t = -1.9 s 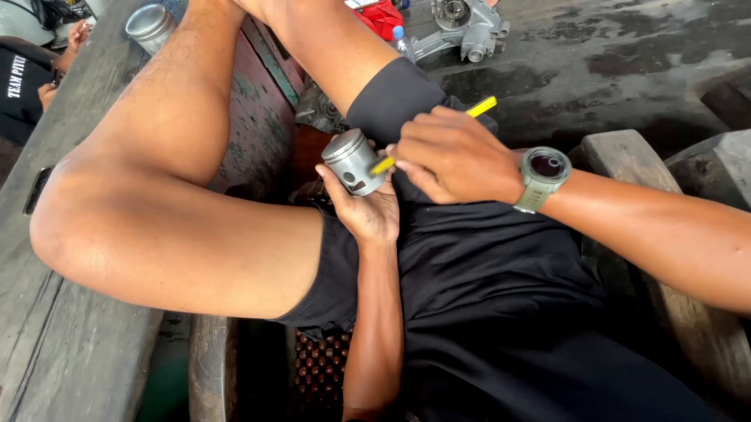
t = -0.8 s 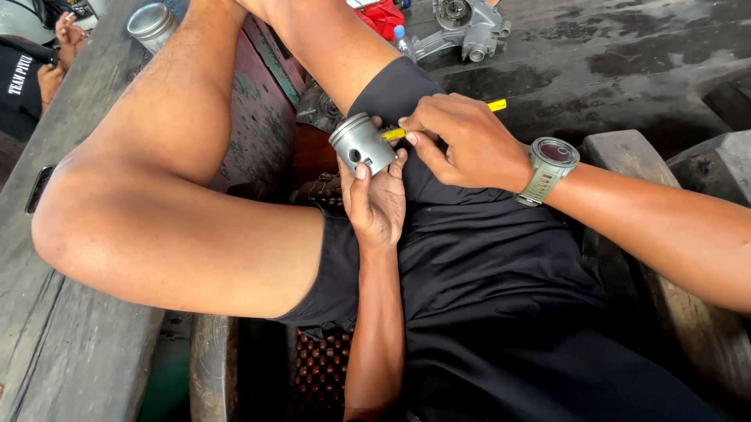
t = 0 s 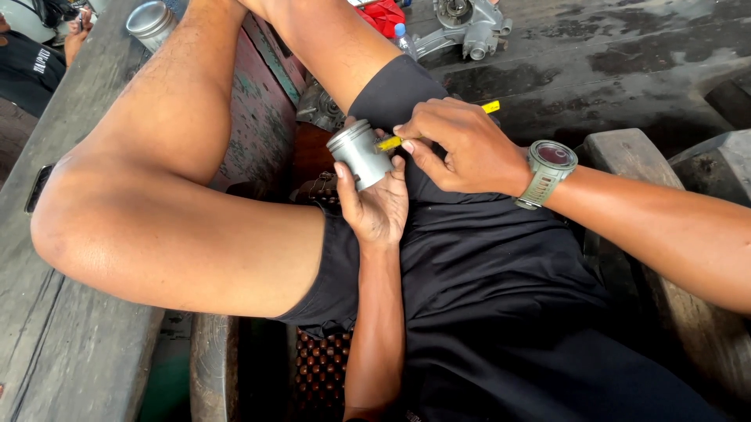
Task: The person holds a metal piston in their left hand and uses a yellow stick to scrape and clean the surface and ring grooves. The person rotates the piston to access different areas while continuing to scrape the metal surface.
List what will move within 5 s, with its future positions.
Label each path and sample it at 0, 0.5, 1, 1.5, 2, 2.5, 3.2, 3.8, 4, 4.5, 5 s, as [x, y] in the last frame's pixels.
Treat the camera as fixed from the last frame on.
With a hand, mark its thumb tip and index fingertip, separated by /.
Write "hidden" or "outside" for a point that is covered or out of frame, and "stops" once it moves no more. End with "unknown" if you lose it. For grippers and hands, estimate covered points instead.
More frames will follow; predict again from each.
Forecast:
silver metal piston: [360, 155] [357, 162] [357, 164] [356, 169] stops
yellow stick brush: [437, 125] [439, 128] [430, 141] [425, 146] [437, 128] [436, 131] [439, 129] [433, 133] [431, 138] stops
left hand: [336, 165]/[352, 123] [320, 166]/[340, 123] [320, 167]/[341, 124] stops
right hand: [406, 139]/[405, 145] [406, 150]/[415, 156] [396, 169]/[409, 172] [390, 172]/[402, 177] [403, 148]/[417, 157] [404, 152]/[413, 160] [407, 149]/[418, 158] [401, 156]/[409, 162] [397, 166]/[413, 170] [397, 171]/[403, 175] [400, 162]/[408, 170]

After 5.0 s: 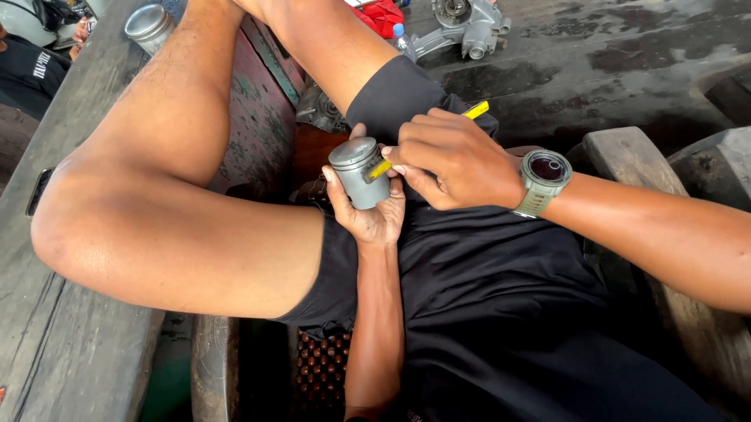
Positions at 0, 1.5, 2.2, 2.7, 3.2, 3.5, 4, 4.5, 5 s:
yellow stick brush: [427, 142] [434, 132] [428, 125] [430, 122] [429, 136] [437, 127] [431, 136] [437, 125] [439, 121]
left hand: [322, 171]/[356, 125] [318, 173]/[357, 127] [324, 173]/[364, 128] [324, 172]/[359, 126] [330, 166]/[344, 122] [337, 166]/[340, 124] [339, 164]/[339, 124] [329, 167]/[348, 123] [322, 166]/[358, 122]
right hand: [397, 163]/[405, 171] [403, 150]/[410, 159] [407, 133]/[405, 135] [417, 125]/[406, 117] [401, 152]/[400, 162] [406, 142]/[409, 152] [401, 154]/[409, 167] [407, 140]/[414, 152] [409, 136]/[410, 146]

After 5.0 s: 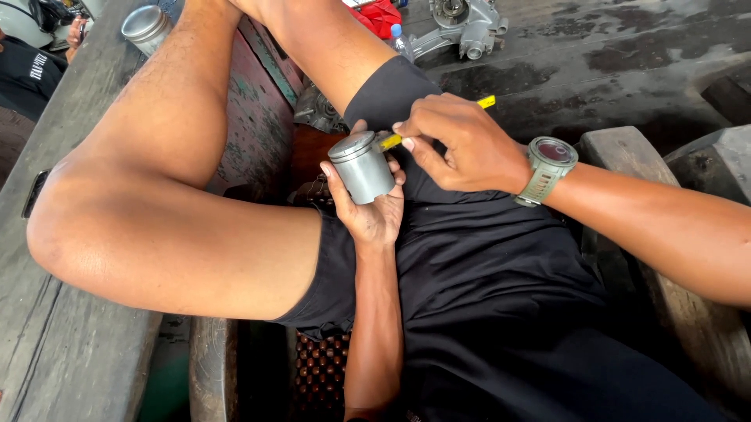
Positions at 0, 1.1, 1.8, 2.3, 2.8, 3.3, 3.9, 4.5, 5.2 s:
yellow stick brush: [438, 122] [430, 145] [431, 144] [425, 151] [434, 133] [429, 152] [432, 141] [430, 147] [428, 152]
left hand: [321, 167]/[357, 122] [321, 165]/[366, 125] [322, 164]/[369, 125] [319, 165]/[364, 127] [323, 164]/[371, 127] [322, 164]/[369, 130] stops
right hand: [407, 137]/[409, 146] [395, 177]/[406, 179] [396, 175]/[410, 178] [389, 182]/[401, 186] [400, 152]/[410, 161] [397, 178]/[403, 183] [397, 164]/[407, 170] [393, 173]/[401, 178] [394, 177]/[402, 181]

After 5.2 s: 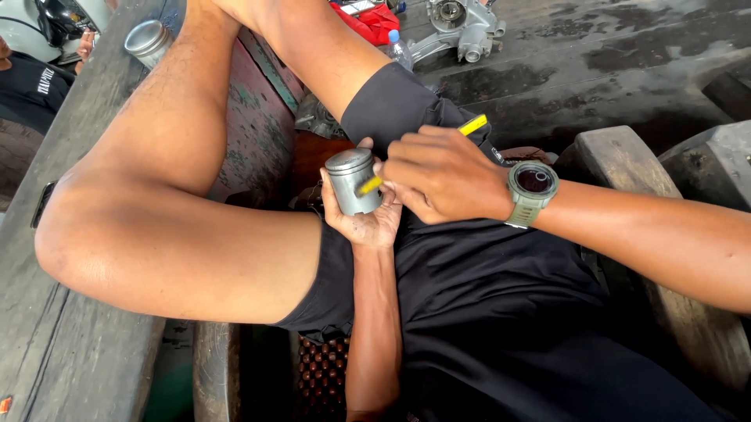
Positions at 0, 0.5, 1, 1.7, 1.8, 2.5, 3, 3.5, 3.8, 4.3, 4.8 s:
silver metal piston: [353, 182] [356, 181] [353, 180] [353, 180] [353, 179] [356, 179] [360, 178] [358, 176] [361, 175] stops
left hand: [319, 174]/[363, 138] [317, 171]/[362, 134] [316, 172]/[356, 136] [317, 173]/[361, 134] [315, 172]/[357, 134] [316, 171]/[357, 135] [323, 169]/[362, 136] [323, 170]/[354, 137] [326, 169]/[356, 134] [326, 168]/[349, 132] [327, 165]/[341, 132]
right hand: [389, 181]/[397, 185] [391, 175]/[401, 178] [393, 192]/[395, 199] [390, 191]/[393, 197] [390, 185]/[394, 191] [394, 191]/[393, 195] [393, 167]/[400, 171] [397, 187]/[397, 187] [395, 166]/[402, 173] [398, 170]/[398, 178] [394, 166]/[397, 173]

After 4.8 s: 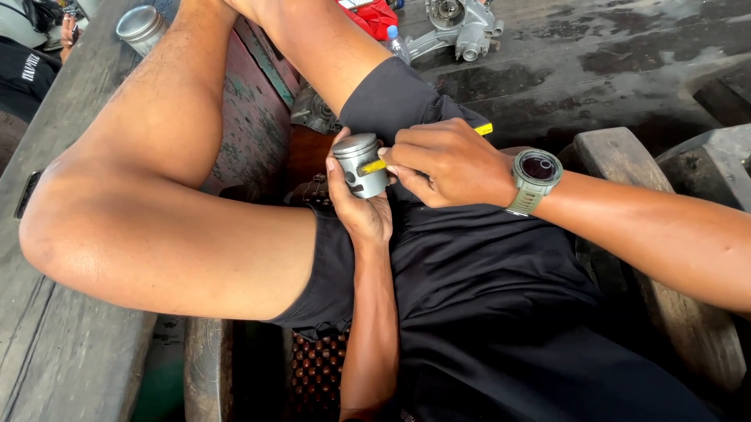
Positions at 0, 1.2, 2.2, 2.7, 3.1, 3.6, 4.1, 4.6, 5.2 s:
yellow stick brush: [426, 149] [429, 146] [430, 143] [431, 144] [428, 146] [432, 146] [427, 145] [422, 130] [428, 142]
left hand: [325, 161]/[340, 128] [333, 165]/[322, 136] [347, 163]/[330, 133] [347, 163]/[329, 134] [357, 162]/[336, 132] [335, 170]/[317, 139] [352, 164]/[329, 133] [333, 167]/[320, 135] [338, 162]/[329, 126]
right hand: [394, 162]/[397, 170] [398, 157]/[403, 167] [399, 153]/[404, 163] [399, 152]/[408, 163] [396, 155]/[400, 164] [398, 154]/[402, 163] [396, 152]/[394, 162] [405, 133]/[399, 130] [397, 150]/[395, 150]

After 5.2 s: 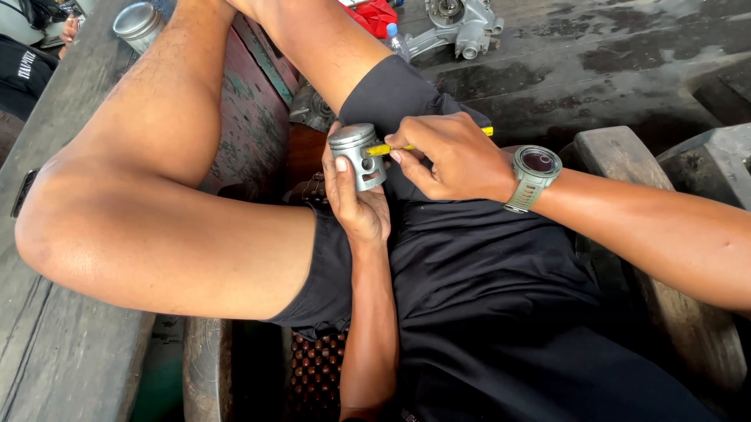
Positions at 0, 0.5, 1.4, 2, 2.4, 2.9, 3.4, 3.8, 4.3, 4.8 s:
yellow stick brush: [428, 141] [431, 144] [429, 146] [426, 149] [427, 149] [411, 148] [421, 137] [426, 123] [414, 139] [429, 120]
left hand: [338, 161]/[329, 125] [323, 165]/[326, 128] [335, 163]/[326, 132] [339, 163]/[327, 131] [332, 167]/[320, 133] [344, 162]/[332, 129] [322, 165]/[318, 130] [326, 164]/[326, 133] stops
right hand: [397, 149]/[395, 149] [396, 150]/[405, 161] [397, 153]/[408, 164] [393, 155]/[405, 166] [396, 155]/[407, 166] [391, 147]/[388, 156] [401, 141]/[394, 135] [394, 149]/[404, 157] [383, 165]/[400, 174] [396, 145]/[403, 151]

